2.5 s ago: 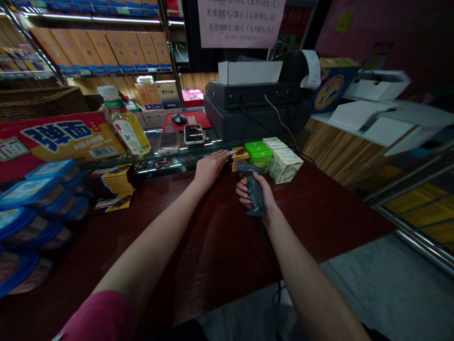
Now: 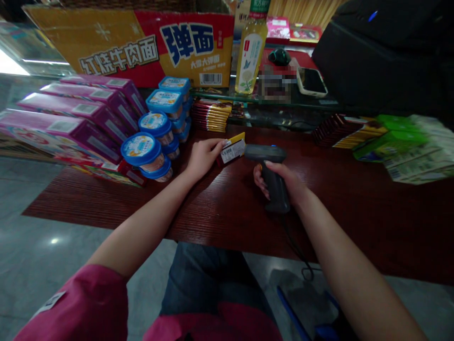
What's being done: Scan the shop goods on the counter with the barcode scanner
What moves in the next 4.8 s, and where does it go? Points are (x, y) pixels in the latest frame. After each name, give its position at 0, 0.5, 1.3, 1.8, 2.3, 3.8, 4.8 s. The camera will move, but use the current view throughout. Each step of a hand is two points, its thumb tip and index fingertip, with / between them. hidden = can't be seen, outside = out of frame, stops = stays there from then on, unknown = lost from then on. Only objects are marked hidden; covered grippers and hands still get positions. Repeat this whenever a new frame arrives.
dark grey barcode scanner: (272, 176) (286, 173) (415, 180) (411, 177) (383, 187) (277, 166) (415, 213)
yellow and maroon chocolate bar: (232, 149) (234, 153) (375, 118) (366, 117) (360, 118) stops
yellow and maroon chocolate bar: hidden hidden (215, 103) (215, 103) (215, 103) (239, 145) (315, 170)
left hand: (225, 142)/(228, 142) (231, 153)/(230, 145) (363, 126)/(375, 119) (362, 126)/(373, 120) (251, 154)/(273, 139) (235, 132)/(236, 141) (307, 179)/(319, 175)
right hand: (264, 162)/(259, 176) (280, 156)/(270, 173) (441, 163)/(399, 176) (442, 162)/(400, 173) (393, 170)/(366, 184) (270, 150)/(263, 166) (425, 196)/(391, 208)

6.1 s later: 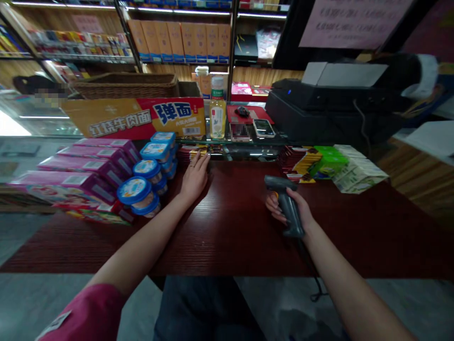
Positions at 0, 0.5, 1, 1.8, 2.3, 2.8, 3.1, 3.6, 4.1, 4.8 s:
dark grey barcode scanner: (287, 204) (246, 185) (242, 193) (278, 195) (348, 205) (345, 205) (332, 206) (247, 186) (244, 188) (243, 194)
yellow and maroon chocolate bar: (194, 148) (204, 153) (216, 175) (233, 183) (302, 177) (305, 178) (298, 175) stops
yellow and maroon chocolate bar: hidden hidden (193, 149) (193, 149) (193, 149) (193, 149) (193, 149) (197, 150) (219, 169) (222, 174)
left hand: (205, 172)/(210, 156) (197, 161)/(203, 155) (210, 169)/(212, 167) (228, 188)/(234, 182) (292, 184)/(303, 179) (298, 185)/(307, 175) (230, 175)/(242, 160) (189, 160)/(195, 149) (211, 166)/(213, 164) (215, 171)/(217, 168)
right hand: (286, 189)/(277, 203) (245, 170)/(242, 186) (234, 181)/(233, 194) (277, 181)/(269, 193) (358, 191)/(342, 200) (349, 192)/(332, 201) (333, 194)/(322, 205) (245, 173)/(241, 187) (241, 176)/(236, 190) (235, 181)/(233, 194)

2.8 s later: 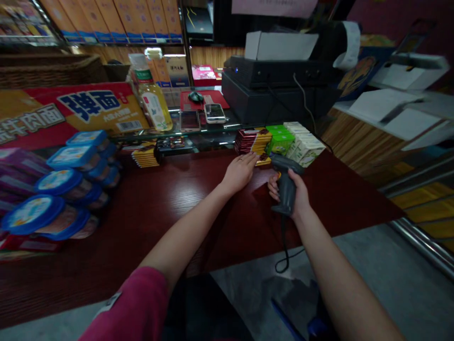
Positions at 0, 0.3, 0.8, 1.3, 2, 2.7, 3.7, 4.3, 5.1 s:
dark grey barcode scanner: (287, 183) (274, 186) (192, 181) (188, 183) (189, 190) (286, 185) (221, 189) (183, 186) (187, 190)
yellow and maroon chocolate bar: (140, 147) (140, 147) (143, 148) (170, 166) (173, 170) (257, 158) (251, 157) stops
yellow and maroon chocolate bar: hidden hidden hidden (140, 148) (140, 148) (140, 148) (142, 149) (167, 156) (174, 170)
left hand: (252, 169)/(260, 158) (179, 171)/(187, 152) (131, 161)/(137, 147) (155, 165)/(158, 161) (162, 169)/(166, 165) (247, 168)/(257, 164) (144, 168)/(140, 148) (150, 166)/(154, 158) (160, 170)/(166, 165)
right hand: (288, 169)/(277, 180) (273, 174)/(266, 187) (186, 167)/(187, 183) (182, 172)/(181, 187) (177, 177)/(181, 192) (290, 170)/(280, 181) (218, 175)/(215, 190) (178, 172)/(178, 189) (174, 180)/(178, 192)

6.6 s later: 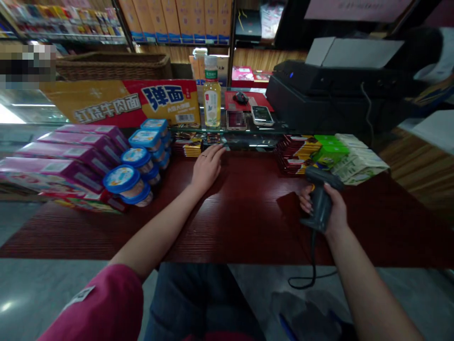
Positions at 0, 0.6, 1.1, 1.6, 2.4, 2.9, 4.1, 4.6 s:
dark grey barcode scanner: (320, 197) (251, 178) (221, 179) (227, 178) (339, 194) (339, 195) (229, 179) (225, 184)
yellow and maroon chocolate bar: (188, 143) (197, 145) (205, 156) (208, 160) (302, 165) (301, 162) (305, 161) (305, 161)
yellow and maroon chocolate bar: hidden hidden hidden (190, 143) (190, 143) (190, 143) (197, 146) (211, 160)
left hand: (218, 160)/(227, 148) (190, 151)/(195, 147) (193, 150)/(195, 149) (198, 154)/(202, 151) (302, 171)/(310, 169) (293, 169)/(304, 162) (190, 151)/(196, 148) (202, 157)/(204, 158)
right hand: (322, 183)/(311, 193) (249, 165)/(245, 178) (214, 168)/(215, 180) (220, 165)/(217, 178) (349, 179)/(329, 187) (347, 180)/(330, 190) (223, 167)/(220, 179) (217, 172)/(217, 185)

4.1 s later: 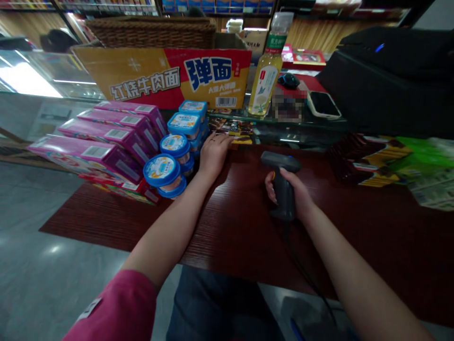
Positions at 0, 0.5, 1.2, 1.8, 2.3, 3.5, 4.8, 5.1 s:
dark grey barcode scanner: (283, 184) (279, 191) (378, 207) (438, 229) (383, 217) (267, 186) outside outside
yellow and maroon chocolate bar: (236, 137) (250, 156) (310, 151) (386, 167) (379, 168) (379, 168) hidden hidden
yellow and maroon chocolate bar: hidden (224, 137) (224, 137) (224, 137) (224, 137) (245, 152) (398, 168) (397, 168)
left hand: (230, 143)/(235, 140) (243, 151)/(244, 153) (302, 159)/(303, 153) (378, 178)/(387, 173) (259, 158)/(271, 142) (237, 148)/(239, 144) (377, 177)/(390, 173) (359, 177)/(377, 163)
right hand: (278, 168)/(268, 181) (271, 174)/(265, 189) (390, 189)/(358, 198) outside/(438, 219) (399, 203)/(373, 209) (260, 169)/(255, 182) outside/(442, 218) outside/(441, 224)

